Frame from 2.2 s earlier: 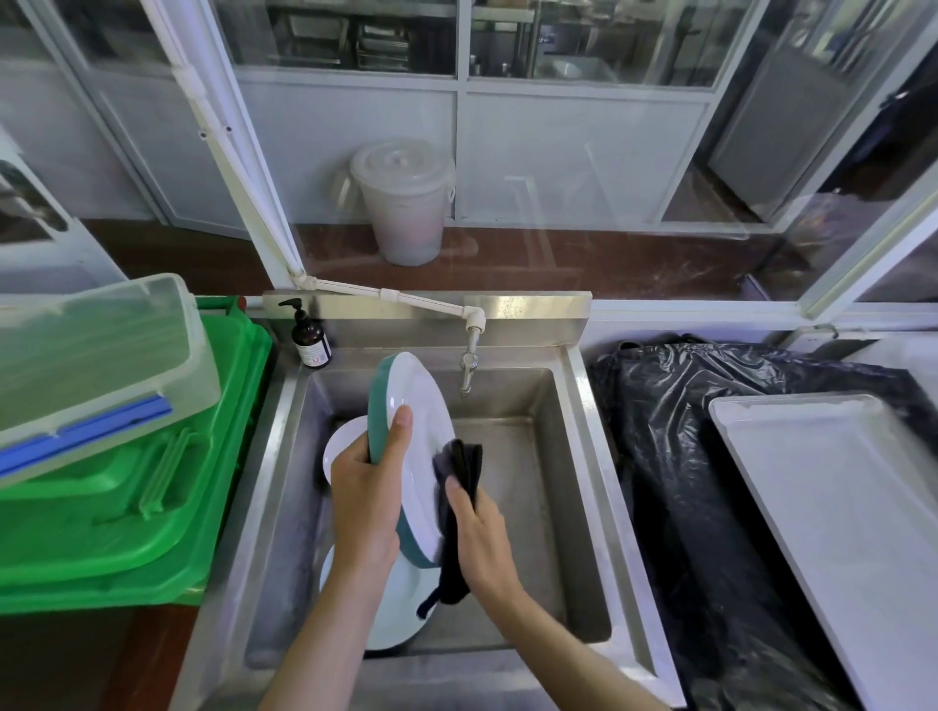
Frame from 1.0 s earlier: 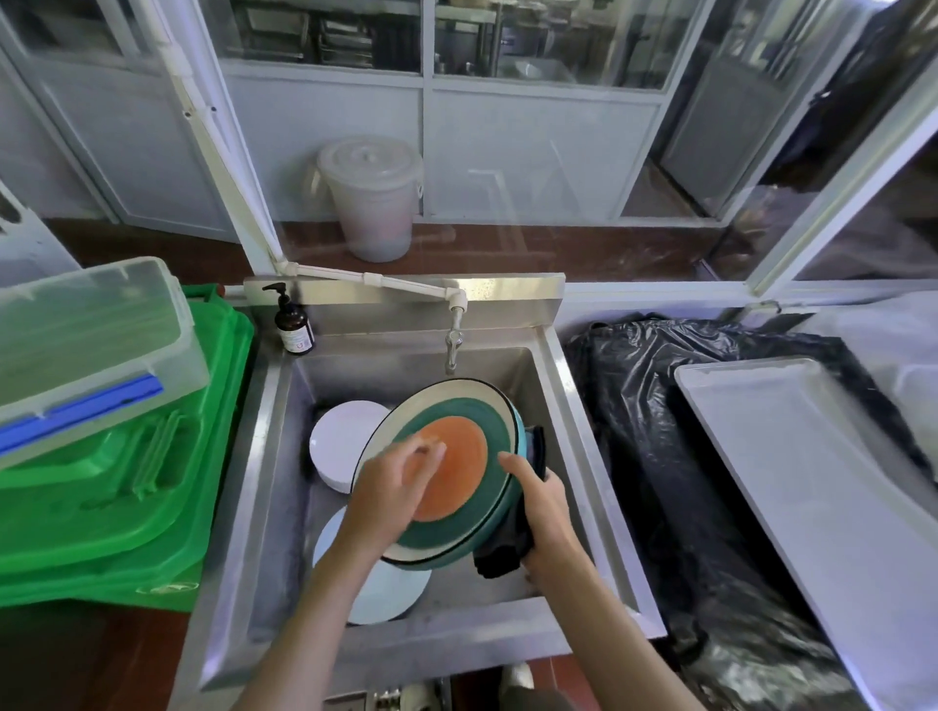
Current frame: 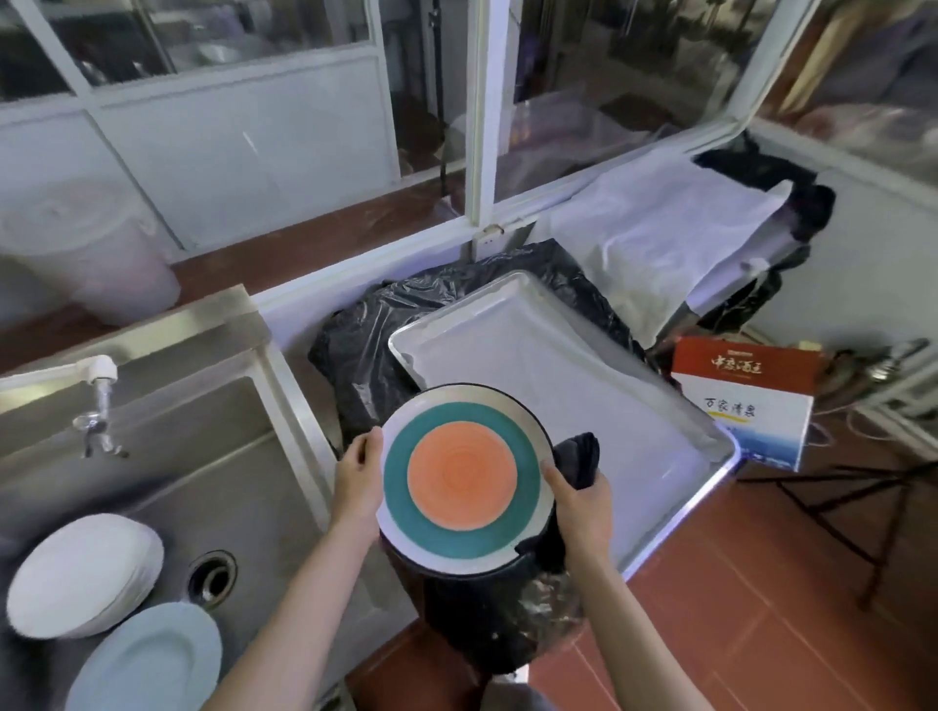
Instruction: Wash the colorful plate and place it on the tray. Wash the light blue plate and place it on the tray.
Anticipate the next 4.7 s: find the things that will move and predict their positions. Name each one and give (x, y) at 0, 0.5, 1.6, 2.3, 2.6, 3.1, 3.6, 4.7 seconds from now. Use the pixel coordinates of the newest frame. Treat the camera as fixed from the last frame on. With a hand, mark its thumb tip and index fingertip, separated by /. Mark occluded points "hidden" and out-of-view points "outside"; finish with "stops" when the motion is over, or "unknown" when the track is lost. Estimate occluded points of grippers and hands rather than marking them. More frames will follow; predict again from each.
teal and orange plate: (463, 478) (574, 460) (586, 472) (570, 465) stops
light blue plate: (148, 667) (148, 667) (148, 667) (148, 667) (148, 667) (148, 667) (148, 690) (110, 587)
dark gray cloth: (566, 491) (676, 483) (671, 463) (381, 518) (262, 591) (190, 636) (210, 641) (177, 552)
left hand: (377, 429)/(390, 436) (511, 417)/(511, 421) (539, 430)/(533, 434) (273, 555)/(288, 555) (127, 652)/(149, 647) (66, 704)/(79, 702) (85, 684)/(92, 682) (24, 657)/(4, 654)
right hand: (544, 461)/(554, 474) (661, 469)/(671, 477) (658, 432)/(663, 437) (371, 508)/(370, 495) (244, 571)/(254, 563) (176, 620)/(190, 617) (197, 632)/(209, 623) (173, 548)/(157, 528)

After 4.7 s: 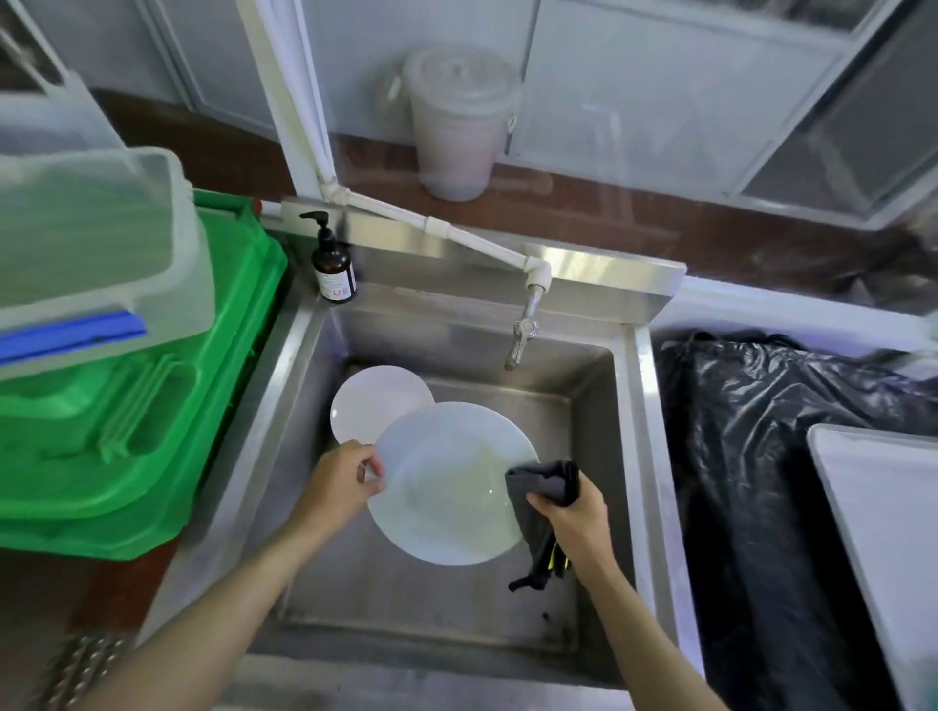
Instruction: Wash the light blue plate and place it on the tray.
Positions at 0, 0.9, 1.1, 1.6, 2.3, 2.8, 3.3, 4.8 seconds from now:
light blue plate: (453, 482) (506, 412) (512, 402) (508, 353) (477, 410) (454, 471) (464, 505) (539, 640)
dark gray cloth: (541, 513) (631, 485) (639, 479) (659, 427) (610, 450) (585, 485) (563, 449) (564, 458)
left hand: (376, 492)/(375, 484) (384, 417)/(384, 416) (381, 402)/(379, 405) (354, 361)/(354, 366) (377, 430)/(341, 392) (376, 441)/(406, 434) (410, 514)/(426, 465) (504, 690)/(545, 605)
right hand: (532, 501)/(537, 477) (614, 468)/(636, 457) (624, 465)/(647, 461) (644, 415)/(670, 404) (598, 429)/(621, 407) (566, 460)/(578, 439) (553, 406)/(574, 389) (583, 389)/(578, 434)

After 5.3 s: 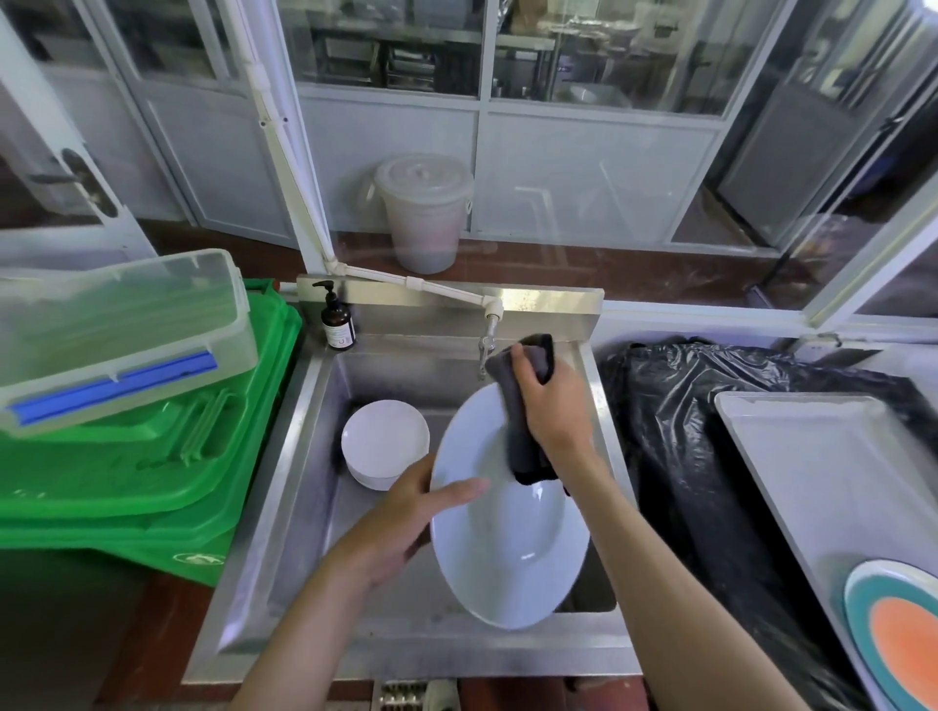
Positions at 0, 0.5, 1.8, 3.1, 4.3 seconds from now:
light blue plate: (509, 506) (500, 515) (497, 491) (503, 488) (511, 504)
dark gray cloth: (525, 408) (492, 412) (519, 402) (513, 392) (517, 401)
left hand: (492, 484)/(494, 456) (477, 461)/(489, 454) (473, 448)/(485, 446) (474, 437)/(486, 435) (478, 458)/(486, 439)
right hand: (519, 345)/(521, 369) (488, 362)/(495, 384) (528, 342)/(521, 375) (512, 332)/(513, 374) (507, 345)/(513, 369)

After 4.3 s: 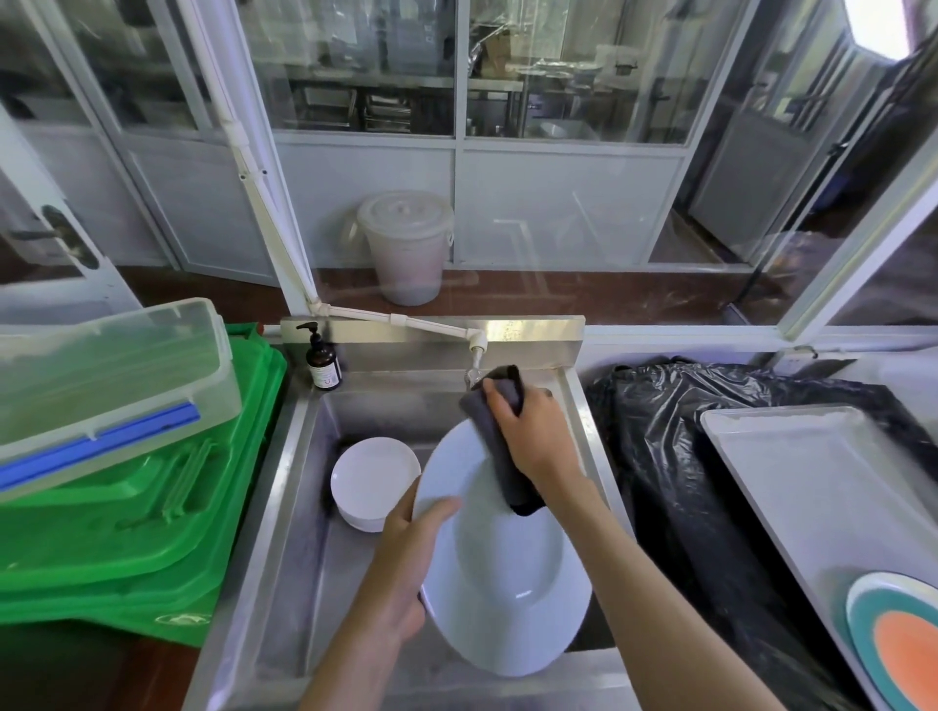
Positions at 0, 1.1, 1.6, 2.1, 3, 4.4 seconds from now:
light blue plate: (501, 545) (432, 480) (448, 489) (427, 480) (423, 486) (441, 497)
dark gray cloth: (503, 437) (535, 445) (446, 456) (449, 453) (437, 493) (485, 580)
left hand: (465, 499)/(473, 479) (382, 451)/(385, 443) (410, 460)/(421, 454) (394, 450)/(405, 444) (387, 455)/(396, 448) (468, 533)/(428, 463)
right hand: (489, 382)/(497, 404) (523, 414)/(538, 399) (438, 449)/(454, 441) (436, 448)/(454, 425) (421, 502)/(434, 480) (479, 462)/(448, 474)

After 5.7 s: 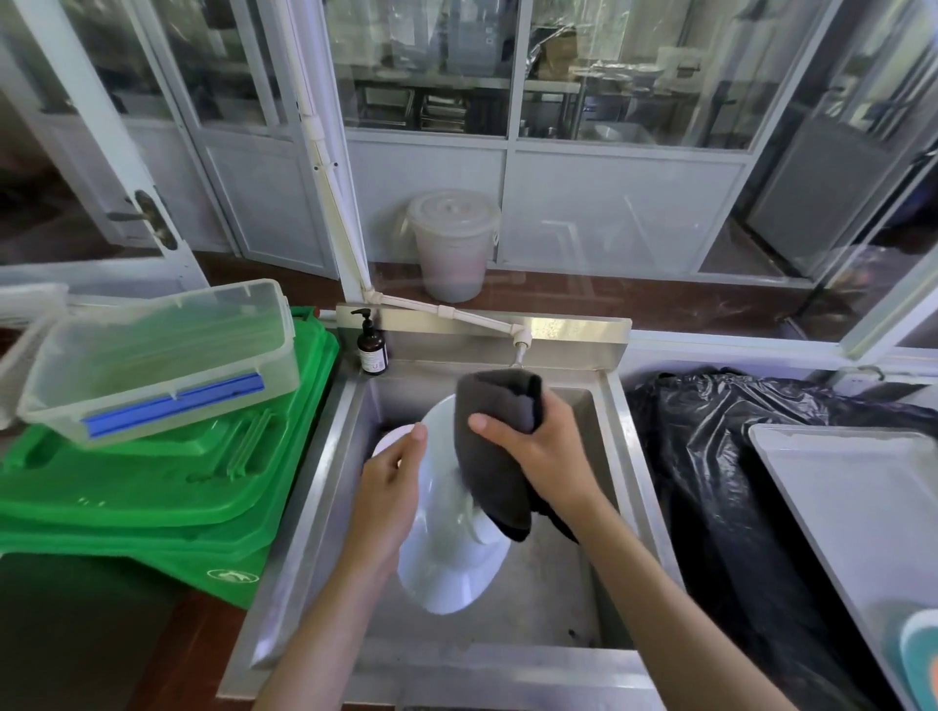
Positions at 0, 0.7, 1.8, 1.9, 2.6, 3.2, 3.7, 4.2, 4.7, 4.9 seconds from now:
light blue plate: (450, 510) (454, 502) (470, 527) (465, 523) (470, 534) (479, 485) (509, 548) (503, 506) (503, 537) (514, 525)
dark gray cloth: (497, 444) (514, 444) (523, 463) (506, 463) (507, 461) (536, 432) (541, 459) (560, 449) (546, 457) (568, 453)
left hand: (419, 424)/(447, 434) (431, 425)/(404, 479) (442, 410)/(448, 464) (444, 406)/(441, 466) (474, 414)/(489, 445) (476, 395)/(447, 451) (488, 418)/(506, 458) (485, 408)/(483, 456) (492, 411)/(481, 461) (478, 415)/(490, 457)
right hand: (476, 426)/(490, 397) (490, 403)/(508, 396) (496, 431)/(509, 411) (479, 432)/(491, 407) (473, 433)/(488, 419) (516, 394)/(524, 387) (507, 431)/(509, 408) (541, 411)/(548, 409) (518, 424)/(520, 403) (551, 415)/(555, 409)

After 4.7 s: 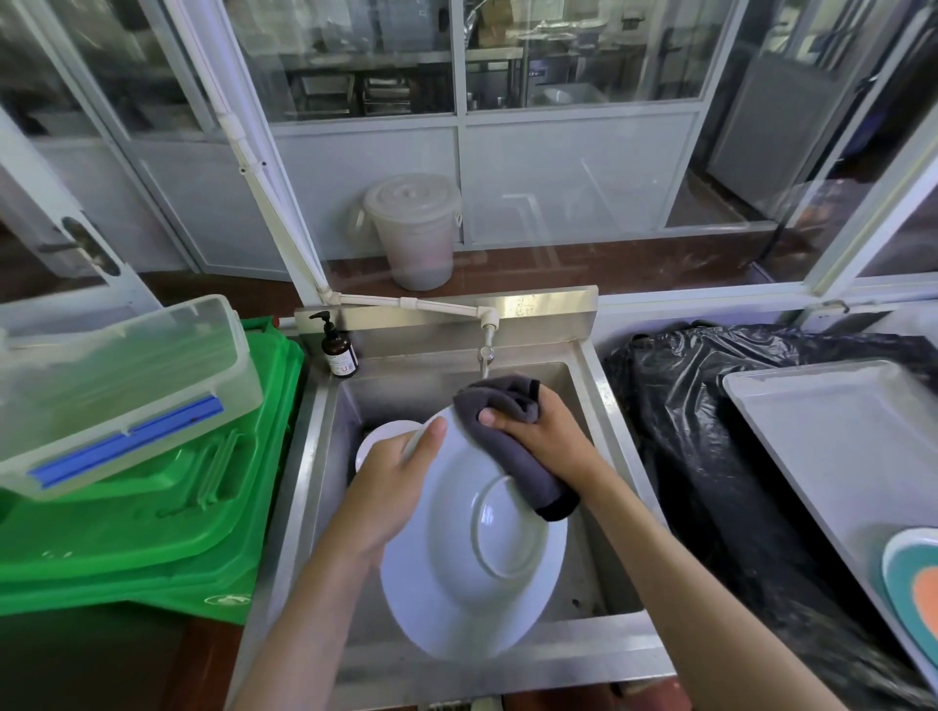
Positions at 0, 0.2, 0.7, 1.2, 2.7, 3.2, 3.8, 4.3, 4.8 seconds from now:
light blue plate: (473, 534) (484, 519) (422, 460) (436, 464) (421, 479) (450, 481) (464, 486) (464, 495) (471, 502)
dark gray cloth: (513, 443) (537, 435) (503, 490) (441, 461) (495, 499) (508, 518) (520, 567) (558, 564) (544, 426)
left hand: (445, 407)/(446, 457) (433, 412)/(453, 453) (351, 420)/(386, 435) (381, 416)/(424, 430) (409, 442)/(411, 452) (469, 538)/(486, 472) (479, 560)/(455, 481) (394, 481)/(418, 481) (407, 475)/(425, 471)
right hand: (480, 414)/(481, 391) (515, 398)/(519, 392) (507, 442)/(516, 428) (423, 400)/(442, 393) (489, 438)/(495, 447) (525, 431)/(498, 450) (520, 491)/(531, 475) (531, 476)/(541, 473) (537, 424)/(546, 411)

